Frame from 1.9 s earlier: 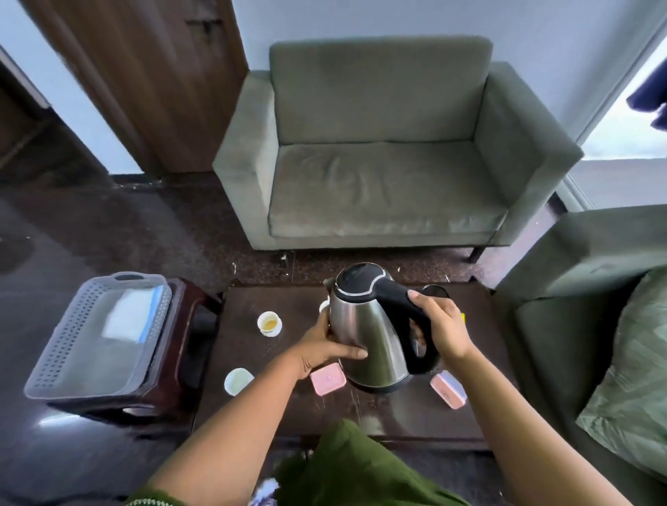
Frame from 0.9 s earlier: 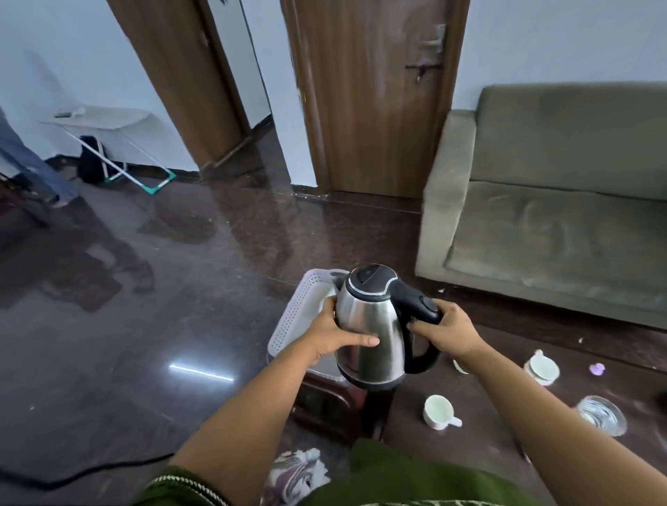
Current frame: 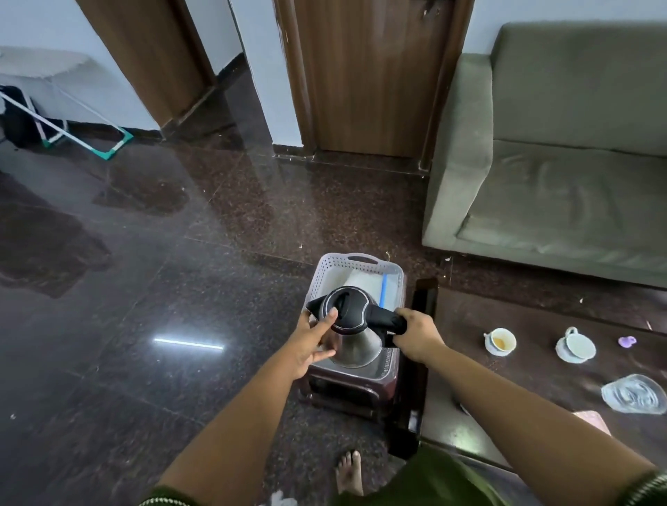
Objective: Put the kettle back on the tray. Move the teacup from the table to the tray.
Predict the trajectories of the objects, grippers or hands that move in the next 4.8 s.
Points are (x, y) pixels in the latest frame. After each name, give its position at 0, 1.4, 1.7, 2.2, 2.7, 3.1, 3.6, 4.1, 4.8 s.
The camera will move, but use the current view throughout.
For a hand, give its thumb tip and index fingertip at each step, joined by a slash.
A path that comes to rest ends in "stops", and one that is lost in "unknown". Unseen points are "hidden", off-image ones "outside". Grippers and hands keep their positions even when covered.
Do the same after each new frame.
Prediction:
left hand: (339, 309)/(325, 308) (335, 311)/(319, 310) (340, 310)/(325, 312) (340, 314)/(319, 311) (347, 320)/(329, 293) (395, 346)/(387, 331) (543, 437)/(532, 435) (576, 398)/(553, 401) (518, 360)/(511, 323)
right hand: (396, 339)/(394, 332) (381, 341)/(376, 336) (384, 338)/(382, 335) (387, 342)/(386, 331) (394, 352)/(401, 327) (458, 376)/(463, 352) (613, 479)/(616, 475) (619, 428)/(619, 431) (575, 363)/(586, 335)

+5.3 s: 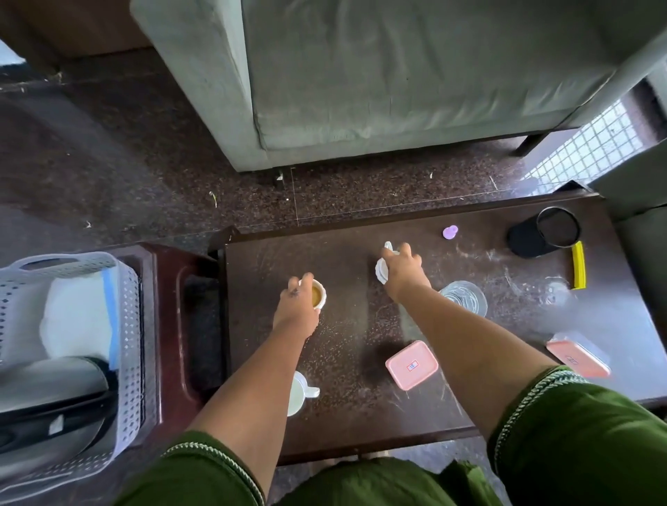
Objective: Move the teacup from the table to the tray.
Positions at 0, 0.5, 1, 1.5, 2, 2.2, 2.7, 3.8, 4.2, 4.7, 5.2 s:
white teacup with yellow tea: (313, 295) (310, 301) (200, 380) outside outside outside outside outside stops
white teacup: (387, 268) (363, 284) (255, 346) (62, 402) outside outside outside (38, 300) (43, 300) stops
left hand: (314, 311)/(310, 279) (315, 319)/(306, 279) (227, 403)/(196, 362) outside outside outside outside outside outside (16, 313)/(12, 319) (313, 432)/(309, 412)
right hand: (400, 283)/(386, 251) (370, 294)/(362, 266) (252, 355)/(239, 329) (54, 424)/(41, 376) outside outside outside (41, 316)/(34, 278) outside/(22, 265) (90, 321)/(109, 296) (407, 455)/(415, 422)

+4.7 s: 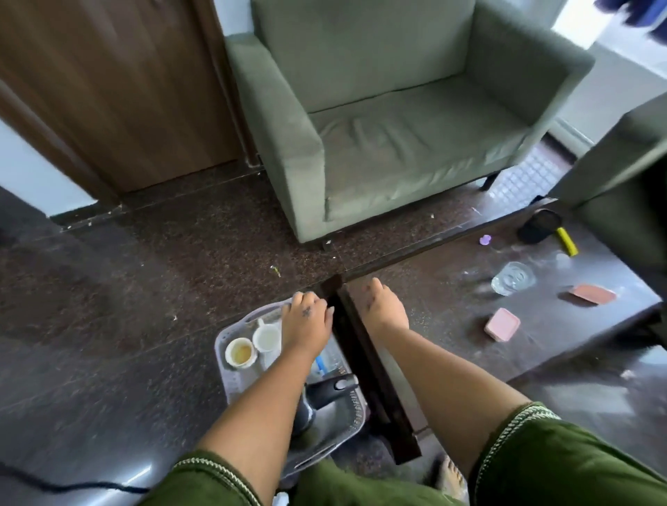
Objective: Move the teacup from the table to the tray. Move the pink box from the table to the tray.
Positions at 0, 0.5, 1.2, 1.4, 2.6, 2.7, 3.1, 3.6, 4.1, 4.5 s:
white teacup: (437, 362) (437, 362) (437, 362) (438, 363) (347, 310) (331, 308) (296, 317) (296, 323) stops
left hand: (329, 312)/(322, 319) (499, 334)/(487, 331) (470, 377)/(439, 332) (458, 383)/(432, 342) (374, 309)/(335, 311) (353, 310)/(324, 310) (301, 330)/(290, 318) (293, 337)/(282, 321) (340, 288)/(334, 295) (467, 313)/(456, 305)
right hand: (372, 304)/(370, 293) (549, 329)/(543, 316) (521, 351)/(511, 333) (498, 359)/(486, 339) (363, 304)/(358, 307) (340, 304)/(333, 302) (310, 320)/(301, 301) (308, 332)/(299, 303) (367, 303)/(371, 293) (510, 320)/(498, 309)

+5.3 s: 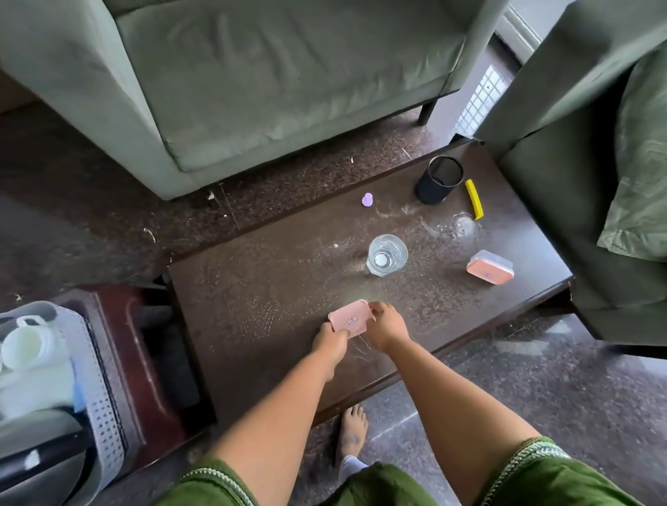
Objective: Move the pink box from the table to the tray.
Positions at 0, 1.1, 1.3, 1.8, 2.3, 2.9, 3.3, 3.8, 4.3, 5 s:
pink lidded box: (351, 318) outside outside outside outside outside stops
clear box with pink lid: (490, 267) (490, 267) (490, 267) (490, 267) (490, 267) (490, 267) (490, 267) (490, 267) (463, 251) (48, 352)
left hand: (347, 332)/(345, 330) outside outside outside outside (156, 291)/(145, 311) (442, 307)/(437, 275) (480, 277)/(469, 250) (447, 252)/(438, 248) outside/(6, 359)
right hand: (374, 321)/(371, 309) outside outside outside outside (207, 311)/(203, 315) (480, 299)/(485, 283) (506, 281)/(514, 270) (492, 245)/(485, 251) (56, 357)/(74, 337)

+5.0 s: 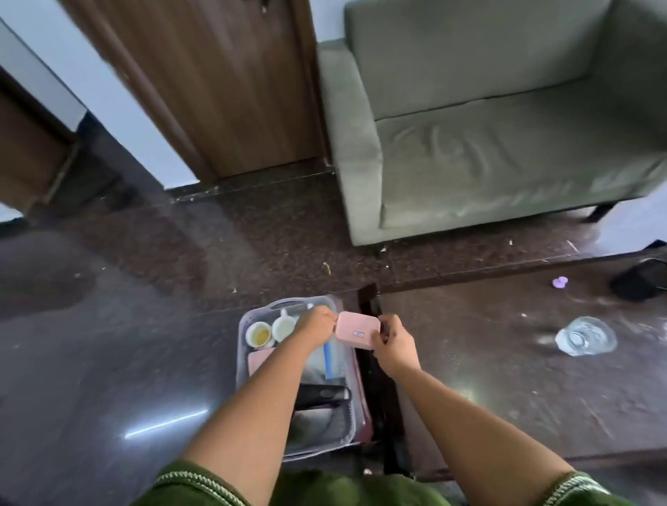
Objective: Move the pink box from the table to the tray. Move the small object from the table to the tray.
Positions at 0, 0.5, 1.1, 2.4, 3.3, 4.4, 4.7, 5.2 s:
clear box with pink lid: (357, 330) (315, 351) (321, 349) hidden hidden (317, 354) stops
small purple object: (560, 282) (560, 282) (560, 282) (560, 282) (570, 290) (292, 338) (292, 356) (295, 352)
left hand: (331, 323)/(339, 326) (298, 353)/(299, 357) (305, 358)/(303, 366) (646, 295)/(633, 301) (572, 285)/(576, 288) (289, 337)/(285, 343) (267, 347)/(269, 345) (272, 338)/(272, 336)
right hand: (375, 333)/(378, 325) (334, 355)/(332, 351) (339, 362)/(341, 348) outside (641, 320)/(632, 320) (288, 344)/(294, 346) (293, 353)/(289, 353) (298, 347)/(296, 346)

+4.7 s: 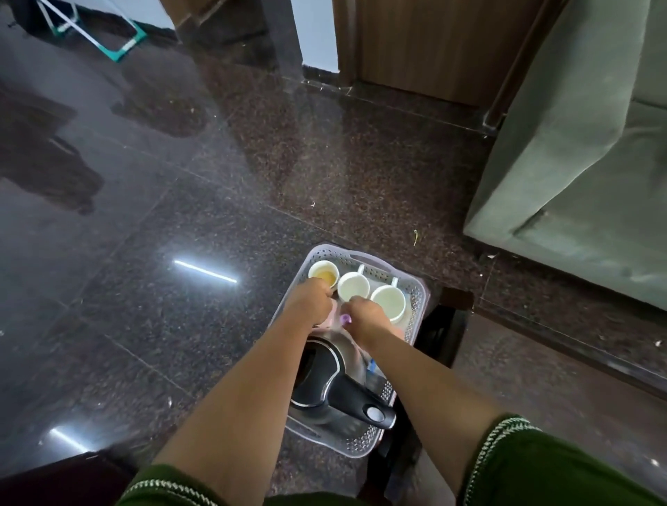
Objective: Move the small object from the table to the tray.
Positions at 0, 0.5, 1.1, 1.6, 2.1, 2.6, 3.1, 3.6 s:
yellow stick-shaped clip: outside outside outside outside outside (648, 479) (419, 390) (387, 362)
left hand: (328, 298)/(330, 294) (342, 296)/(342, 292) outside outside outside (635, 447)/(605, 447) (398, 437)/(407, 441) (364, 434)/(367, 428)
right hand: (350, 320)/(345, 316) (364, 323)/(361, 319) outside outside outside outside (437, 382)/(429, 371) (405, 347)/(400, 345)

